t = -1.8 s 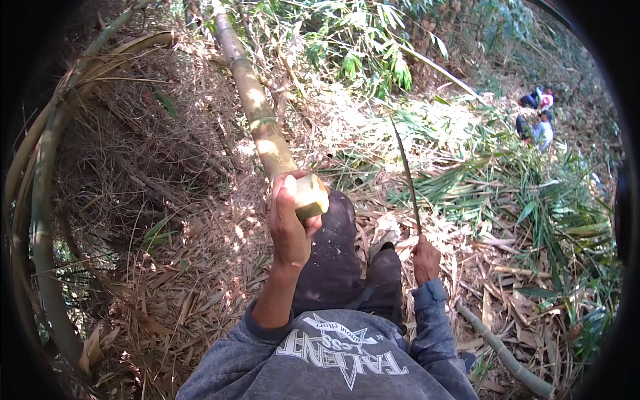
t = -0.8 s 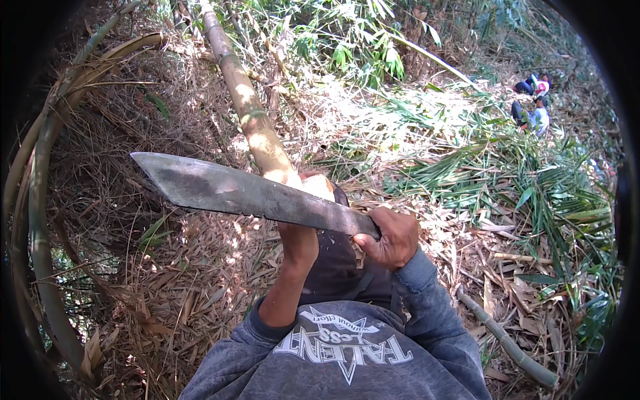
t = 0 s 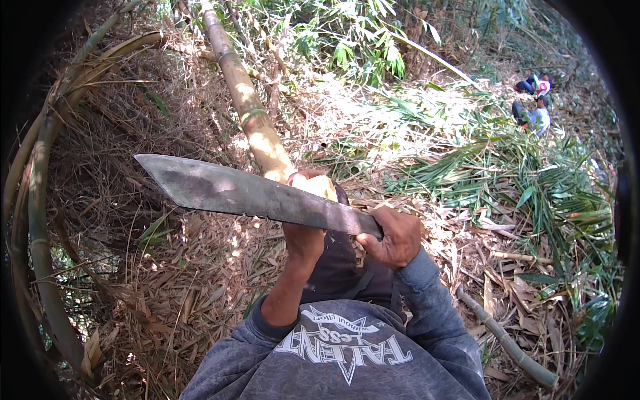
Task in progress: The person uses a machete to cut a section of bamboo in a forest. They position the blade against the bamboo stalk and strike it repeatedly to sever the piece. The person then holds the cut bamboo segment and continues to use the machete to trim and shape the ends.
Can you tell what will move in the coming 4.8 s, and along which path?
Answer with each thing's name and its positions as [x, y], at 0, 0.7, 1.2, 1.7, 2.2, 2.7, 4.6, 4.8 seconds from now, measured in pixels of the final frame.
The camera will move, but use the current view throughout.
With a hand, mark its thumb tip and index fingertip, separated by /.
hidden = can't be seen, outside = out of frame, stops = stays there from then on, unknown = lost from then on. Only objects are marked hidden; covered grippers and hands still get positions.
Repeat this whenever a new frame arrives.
machete: [264, 198] [410, 169] [256, 190] [257, 195] [371, 161] [255, 202] [369, 164] [370, 165]
short bamboo segment: [318, 190] [303, 185] [308, 185] [308, 188] [305, 190] [309, 193] [276, 203] [300, 193]
left hand: [324, 192]/[317, 177] [275, 174]/[294, 163] [299, 180]/[304, 178] [296, 186]/[302, 178] [281, 181]/[296, 167] [308, 188]/[305, 182] [268, 189]/[280, 173] [276, 178]/[301, 175]
right hand: [350, 237]/[378, 224] [422, 229]/[417, 240] [345, 233]/[370, 221] [341, 230]/[365, 220] [394, 224]/[392, 230] [340, 240]/[365, 224] [389, 213]/[390, 219] [392, 223]/[391, 230]

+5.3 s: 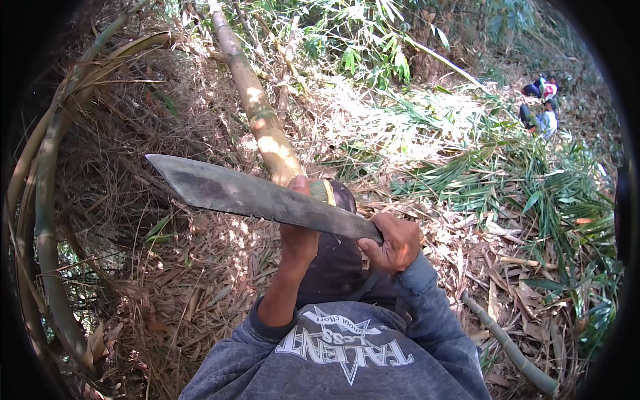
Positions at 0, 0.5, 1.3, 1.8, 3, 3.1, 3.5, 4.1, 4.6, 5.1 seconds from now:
machete: [268, 201] [350, 145] [387, 143] [374, 145] [368, 147] [366, 148] [367, 148] [325, 159] [277, 192] [276, 192]
short bamboo segment: [319, 193] [305, 197] [309, 187] [303, 189] [307, 185] [303, 183] [305, 185] [312, 184] [308, 189] [306, 190]
left hand: [310, 193]/[306, 184] [272, 175]/[310, 185] [284, 178]/[311, 172] [274, 177]/[313, 175] [282, 175]/[314, 175] [276, 174]/[312, 174] [280, 173]/[315, 174] [289, 179]/[318, 177] [287, 189]/[305, 183] [282, 189]/[301, 180]
right hand: [354, 242]/[375, 225] [378, 215]/[384, 225] [406, 215]/[393, 235] [401, 219]/[391, 238] [397, 220]/[388, 239] [396, 220]/[388, 239] [398, 221]/[386, 237] [372, 227]/[381, 235] [342, 241]/[369, 235] [341, 241]/[369, 236]

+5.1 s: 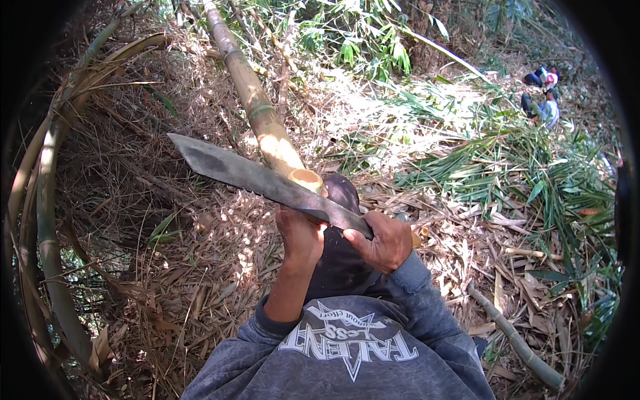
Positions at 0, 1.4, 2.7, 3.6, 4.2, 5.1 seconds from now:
machete: [275, 188] [281, 182] [276, 179] [382, 168] [353, 146] [318, 156]
short bamboo segment: [305, 184] [308, 182] [307, 180] [257, 184] [304, 182] [303, 186]
left hand: [280, 184]/[300, 175] [290, 186]/[305, 176] [276, 180]/[306, 174] [226, 177]/[283, 180] [279, 173]/[319, 179] [283, 177]/[311, 175]
right hand: [342, 235]/[371, 229] [345, 233]/[369, 228] [346, 232]/[372, 230] [393, 222]/[396, 212] [394, 219]/[396, 233] [378, 225]/[392, 232]

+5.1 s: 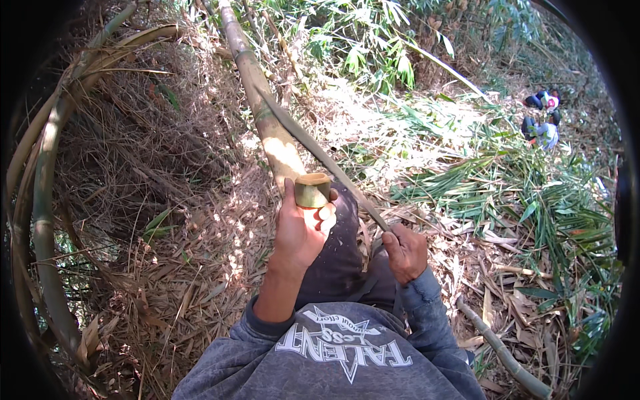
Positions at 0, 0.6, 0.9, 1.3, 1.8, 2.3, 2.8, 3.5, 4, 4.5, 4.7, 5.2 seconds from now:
machete: [328, 163] [290, 188] [287, 190] [381, 170] [286, 187] [289, 190] [410, 189] [385, 165] [349, 164] [334, 165] [325, 164] [343, 162]
short bamboo segment: [312, 191] [316, 187] [315, 189] [304, 188] [315, 185] [316, 188] [284, 183] [298, 194] [299, 195] [302, 195] [305, 194] [306, 185]
left hand: [292, 181]/[320, 181] [301, 189]/[315, 180] [282, 191]/[311, 184] [276, 170]/[318, 177] [284, 185]/[322, 186] [287, 186]/[322, 187] [256, 170]/[297, 176] [279, 176]/[315, 183] [279, 178]/[312, 183] [283, 180]/[319, 185] [280, 179]/[323, 184] [285, 181]/[301, 167]
right hand: [381, 234]/[392, 242] [354, 240]/[377, 236] [358, 234]/[377, 231] [400, 237]/[404, 237] [353, 240]/[380, 239] [358, 237]/[379, 236] [426, 232]/[422, 253] [412, 231]/[404, 249] [390, 232]/[392, 244] [384, 235]/[387, 244] [382, 234]/[384, 242] [389, 235]/[381, 250]

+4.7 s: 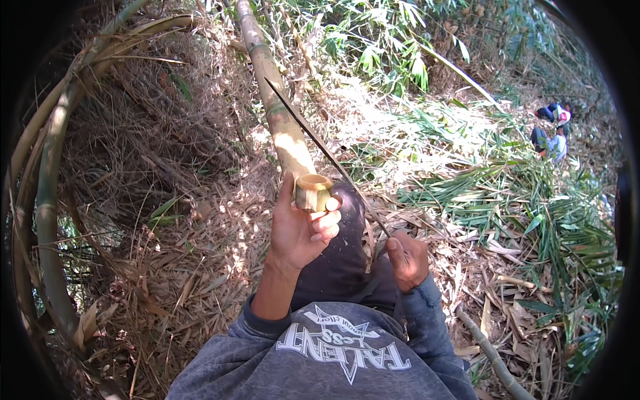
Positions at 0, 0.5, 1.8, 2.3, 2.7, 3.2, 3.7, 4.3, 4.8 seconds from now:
machete: [335, 164] [353, 162] [302, 205] [306, 219] [444, 165] [293, 221] [318, 183] [308, 201] [298, 226]
short bamboo segment: [313, 193] [315, 184] [343, 195] [353, 204] [323, 187] [346, 197] [335, 208] [347, 193] [354, 206]
left hand: [289, 176]/[332, 184] [294, 179]/[311, 165] [314, 191]/[328, 180] [324, 201]/[339, 194] [290, 171]/[323, 172] [319, 193]/[332, 176] [315, 197]/[323, 183] [311, 189]/[334, 179] [321, 190]/[347, 194]
right hand: [388, 238]/[389, 246] [394, 239]/[386, 253] [374, 242]/[400, 230] [382, 240]/[408, 222] [450, 220]/[447, 229] [377, 245]/[404, 224] [395, 218]/[409, 211] [387, 244]/[405, 230] [379, 252]/[408, 234]

